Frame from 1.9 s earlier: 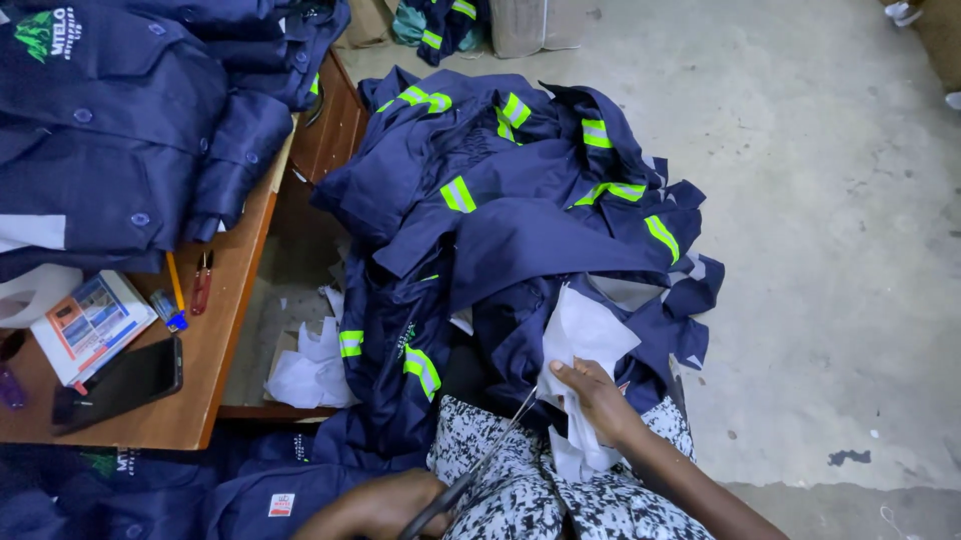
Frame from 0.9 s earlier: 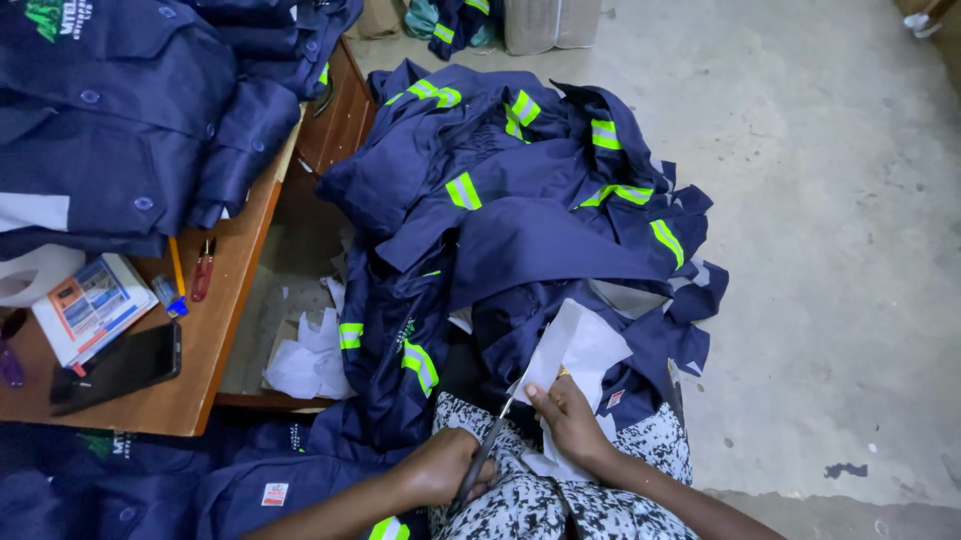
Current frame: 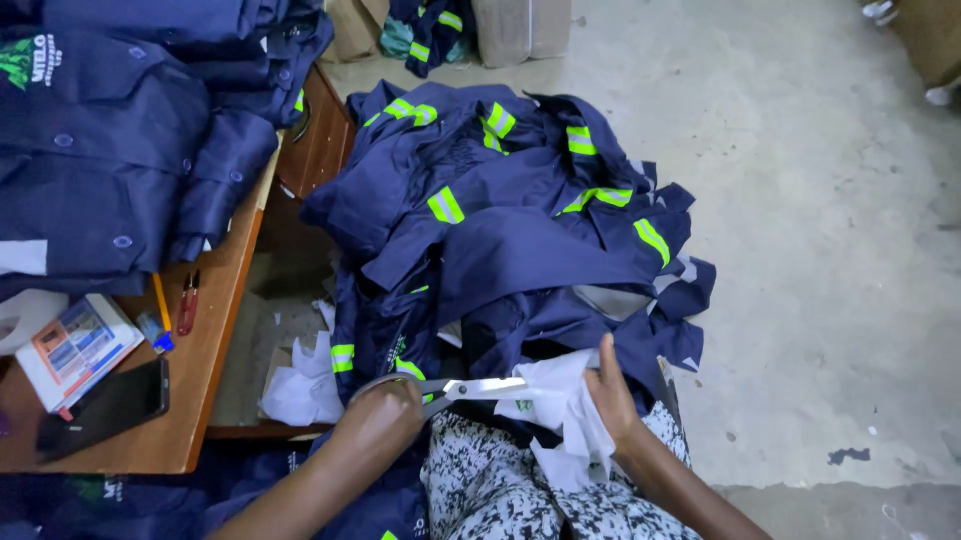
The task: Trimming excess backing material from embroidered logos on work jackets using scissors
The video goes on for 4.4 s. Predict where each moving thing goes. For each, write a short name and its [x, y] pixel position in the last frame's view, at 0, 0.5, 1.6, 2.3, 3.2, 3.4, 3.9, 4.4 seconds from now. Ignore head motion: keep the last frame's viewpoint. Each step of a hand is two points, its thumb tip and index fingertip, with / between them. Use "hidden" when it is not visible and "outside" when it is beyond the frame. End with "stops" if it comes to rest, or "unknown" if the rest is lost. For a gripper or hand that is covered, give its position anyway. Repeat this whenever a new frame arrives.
large black-handled scissors: [447, 390] [455, 424] [503, 421] [507, 388] [486, 343] [479, 366] [493, 294] [497, 323]
white embroidery backing sheet: [563, 405] [589, 413] [574, 419] [621, 387] [554, 394] [556, 394] [577, 354] [560, 368]
left hand: [398, 393]/[392, 393] [405, 452]/[390, 447] [467, 456]/[440, 463] [527, 439]/[490, 423] [509, 380]/[500, 375] [516, 416]/[508, 411] [542, 336]/[510, 308] [526, 370]/[510, 351]
right hand: [584, 375]/[609, 338] [570, 419]/[570, 422] [551, 453]/[546, 454] [663, 378]/[655, 370] [559, 406]/[551, 414] [589, 394]/[571, 396] [567, 396]/[550, 362] [566, 406]/[552, 368]

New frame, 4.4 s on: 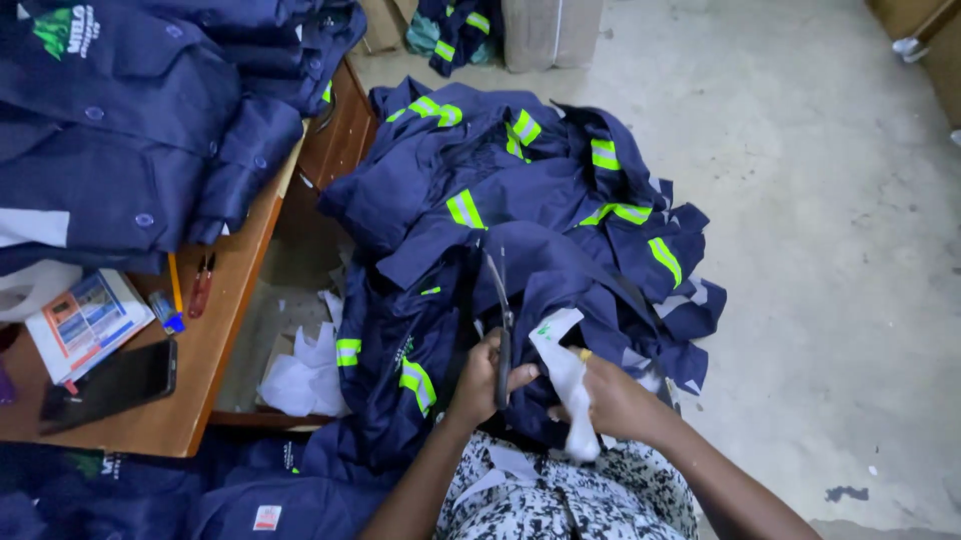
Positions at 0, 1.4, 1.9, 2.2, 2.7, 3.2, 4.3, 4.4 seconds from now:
large black-handled scissors: [505, 327] [425, 327] [497, 375] [500, 386] [493, 386] [491, 374] [474, 393] [472, 393]
navy work jacket with reflective stripes: [556, 307] [530, 324] [526, 333] [524, 332] [506, 320] [496, 311] [520, 307] [515, 302]
white embroidery backing sheet: [568, 375] [536, 324] [499, 277] [492, 280] [485, 311] [490, 323] [555, 364] [543, 361]
left hand: [532, 375]/[516, 356] [482, 363]/[456, 340] [516, 437]/[529, 435] [521, 448]/[532, 447] [521, 417]/[521, 411] [505, 410]/[506, 417] [438, 438]/[433, 432] [433, 443]/[427, 436]
right hand: [572, 414]/[559, 375] [518, 328]/[517, 338] [492, 258]/[479, 264] [480, 256]/[469, 258] [479, 291]/[467, 296] [484, 298]/[476, 302] [575, 313]/[538, 346] [521, 364]/[527, 332]

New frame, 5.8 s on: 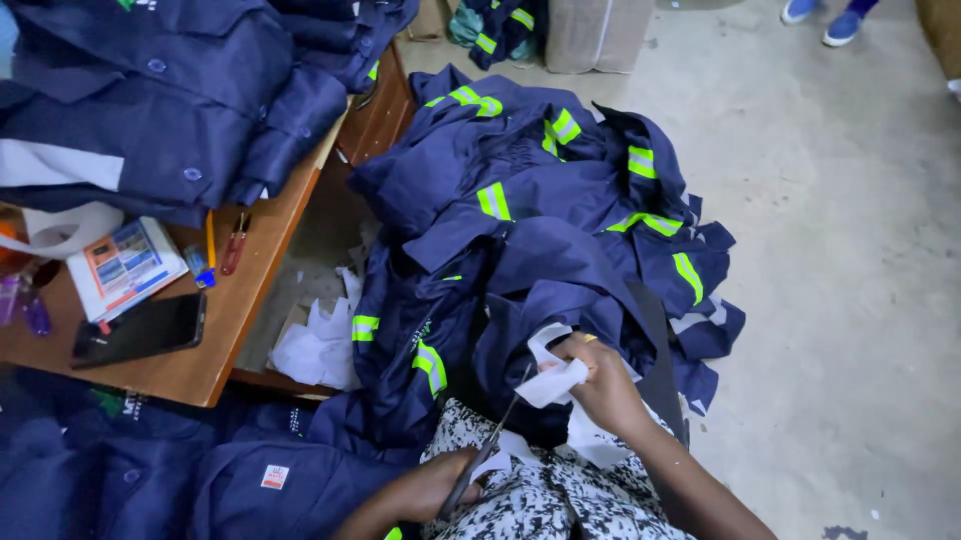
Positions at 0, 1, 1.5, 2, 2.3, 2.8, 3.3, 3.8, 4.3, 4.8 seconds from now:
large black-handled scissors: [493, 440] [523, 403] [525, 402] [486, 310] [535, 292] [525, 343] [539, 335] [508, 372] [478, 460] [494, 442]
navy work jacket with reflective stripes: [553, 307] [540, 301] [542, 300] [555, 307] [567, 302] [567, 310] [574, 311] [571, 316] [564, 313] [560, 311]
white embroidery backing sheet: [562, 387] [564, 389] [568, 392] [581, 378] [590, 372] [610, 391] [607, 393] [616, 405] [596, 420] [594, 422]
left hand: [474, 494]/[472, 484] [517, 453]/[500, 445] [511, 449]/[498, 451] [509, 347]/[505, 338] [556, 357]/[558, 340] [534, 386]/[524, 374] [548, 384]/[545, 374] [510, 424]/[497, 422] [438, 515]/[421, 512] [453, 507]/[439, 496]
right hand: [545, 370]/[551, 368] [569, 342]/[566, 345] [577, 352]/[569, 343] [559, 344]/[549, 349] [550, 347]/[562, 319] [602, 370]/[598, 346] [573, 390]/[586, 366] [596, 377]/[593, 378] [584, 379]/[576, 378] [586, 386]/[578, 380]

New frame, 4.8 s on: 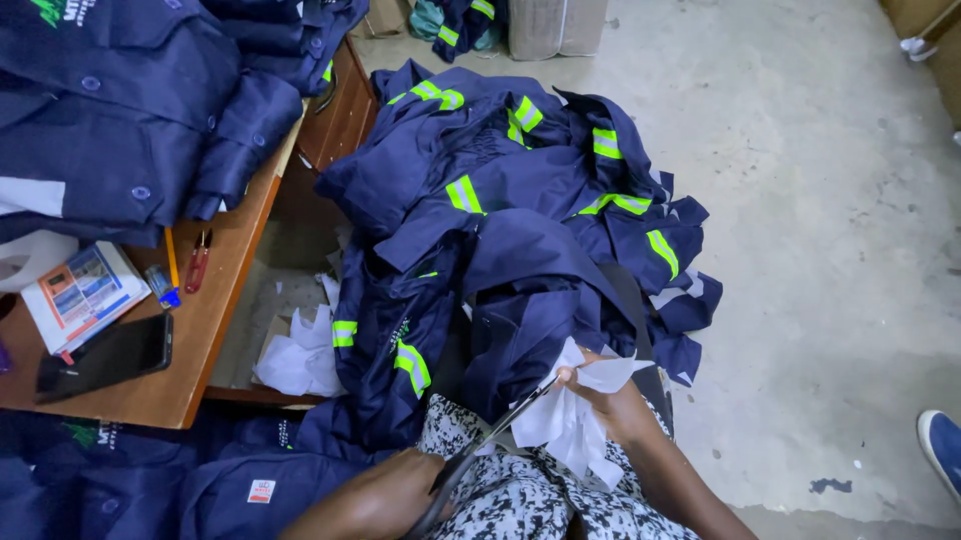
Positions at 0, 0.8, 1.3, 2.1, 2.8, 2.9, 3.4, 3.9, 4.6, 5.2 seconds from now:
large black-handled scissors: [480, 441] [487, 431] [489, 363] [448, 333] [414, 325] [364, 299] [333, 290] [452, 295] [545, 269] [402, 291]
navy work jacket with reflective stripes: [533, 305] [525, 309] [525, 302] [525, 302] [529, 309] [535, 309] [547, 315] [583, 251] [602, 226] [602, 226]
white embroidery backing sheet: [572, 411] [555, 435] [612, 402] [479, 408] [450, 394] [402, 369] [332, 354] stops
navy work jacket with reflective stripes: [387, 337] [387, 337] [387, 337] [387, 337] [387, 337] [387, 337] [387, 337] [391, 312] [481, 304] [492, 291]
white embroidery backing sheet: hidden hidden hidden hidden hidden hidden hidden hidden [636, 323] [550, 268]
left hand: [444, 510]/[431, 501] [447, 482]/[435, 487] [503, 417]/[485, 415] [473, 403]/[477, 381] [433, 386]/[435, 358] [385, 352]/[374, 348] [347, 326]/[338, 326] [447, 314]/[441, 308] [589, 362]/[595, 349] [468, 337]/[455, 301]
right hand: [566, 375]/[558, 371] [561, 391]/[546, 384] [609, 368]/[592, 355] [482, 415]/[470, 394] [488, 435]/[484, 367] [493, 415]/[492, 368] [521, 419]/[513, 376] [546, 272]/[571, 228] [561, 294]/[563, 260] [599, 244]/[584, 271]

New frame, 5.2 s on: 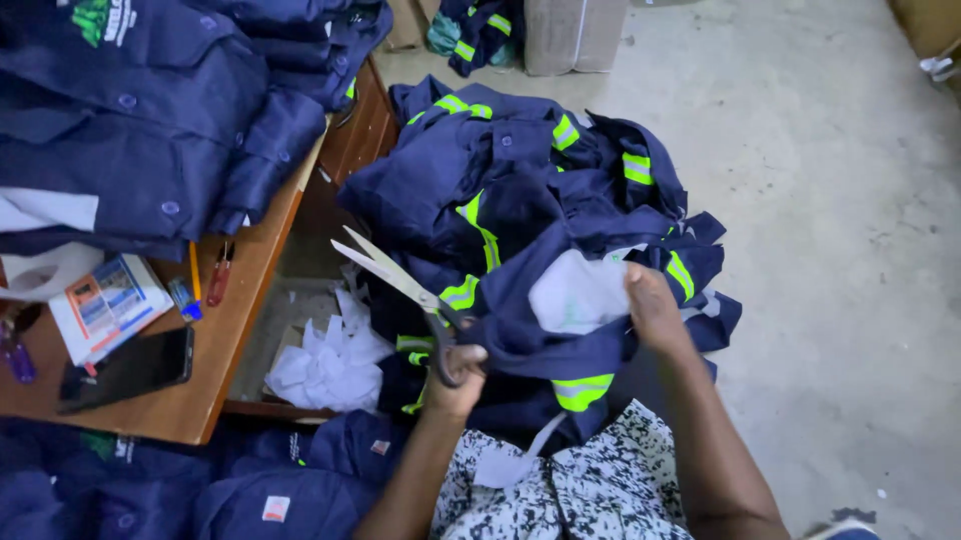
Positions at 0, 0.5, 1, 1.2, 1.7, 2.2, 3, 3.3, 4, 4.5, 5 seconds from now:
large black-handled scissors: [425, 305] [448, 283] [476, 327] [445, 284] [493, 269] [532, 268] [587, 302] [516, 310] [552, 420] [532, 412] [533, 385]
navy work jacket with reflective stripes: [526, 315] [518, 333] [518, 318] [527, 310] [576, 312] [576, 307] [599, 311] [688, 297] [642, 311] [635, 315] [582, 312]
white embroidery backing sheet: [580, 293] [544, 323] [555, 339] [550, 349] [572, 328] [586, 330] [591, 354] [592, 327] [615, 332] [596, 353] [579, 352]
left hand: [489, 355]/[477, 318] [491, 327]/[486, 315] [503, 362]/[491, 355] [490, 323]/[483, 320] [526, 312]/[513, 298] [552, 307]/[537, 288] [576, 344]/[574, 314] [537, 336]/[530, 317] [540, 455]/[531, 449] [526, 451]/[516, 452] [516, 433]/[497, 431]
right hand: [632, 272]/[614, 298] [547, 320]/[546, 328] [575, 303]/[568, 300] [556, 350]/[556, 326] [574, 359]/[584, 340] [598, 360]/[601, 340] [582, 316]/[574, 321] [576, 313]/[574, 330] [620, 331]/[610, 325] [597, 346]/[585, 327] [565, 373]/[557, 384]

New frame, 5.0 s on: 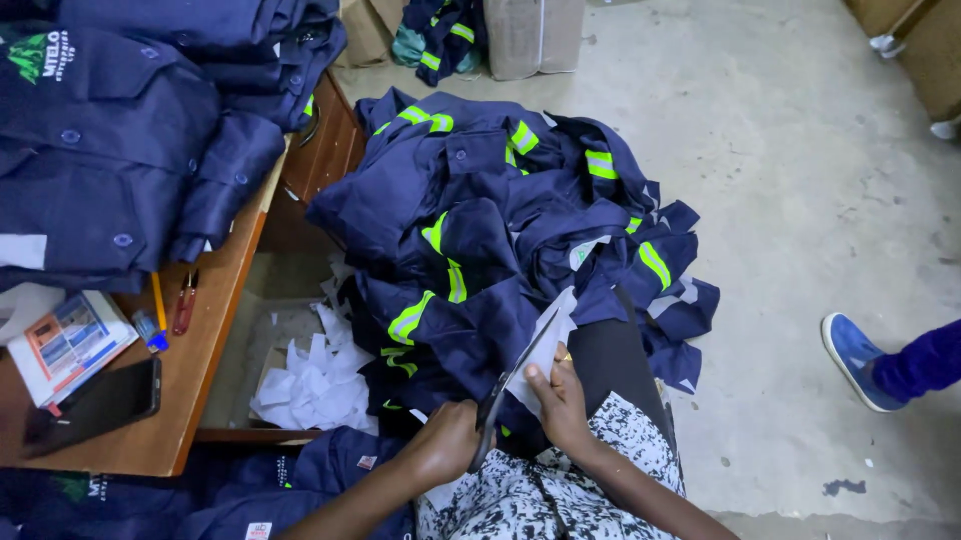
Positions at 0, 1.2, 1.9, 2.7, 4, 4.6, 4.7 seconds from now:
large black-handled scissors: [502, 387] [482, 370] [468, 354] [372, 211] [457, 348] [443, 331] [461, 322]
navy work jacket with reflective stripes: [473, 322] [483, 319] [489, 310] [479, 256] [502, 337] [495, 343] [492, 340]
white embroidery backing sheet: [542, 348] [534, 356] [546, 362] [549, 256] [596, 383] [589, 353] [581, 353]
left hand: [489, 438]/[471, 439] [456, 418]/[442, 438] [418, 378]/[415, 376] [420, 278]/[412, 274] [499, 394]/[478, 391] [494, 367]/[465, 350] [507, 362]/[476, 342]
right hand: [530, 371]/[525, 383] [538, 341]/[554, 375] [592, 333]/[541, 328] [518, 273]/[536, 252] [607, 378]/[586, 368] [598, 362]/[645, 334] [595, 369]/[609, 344]

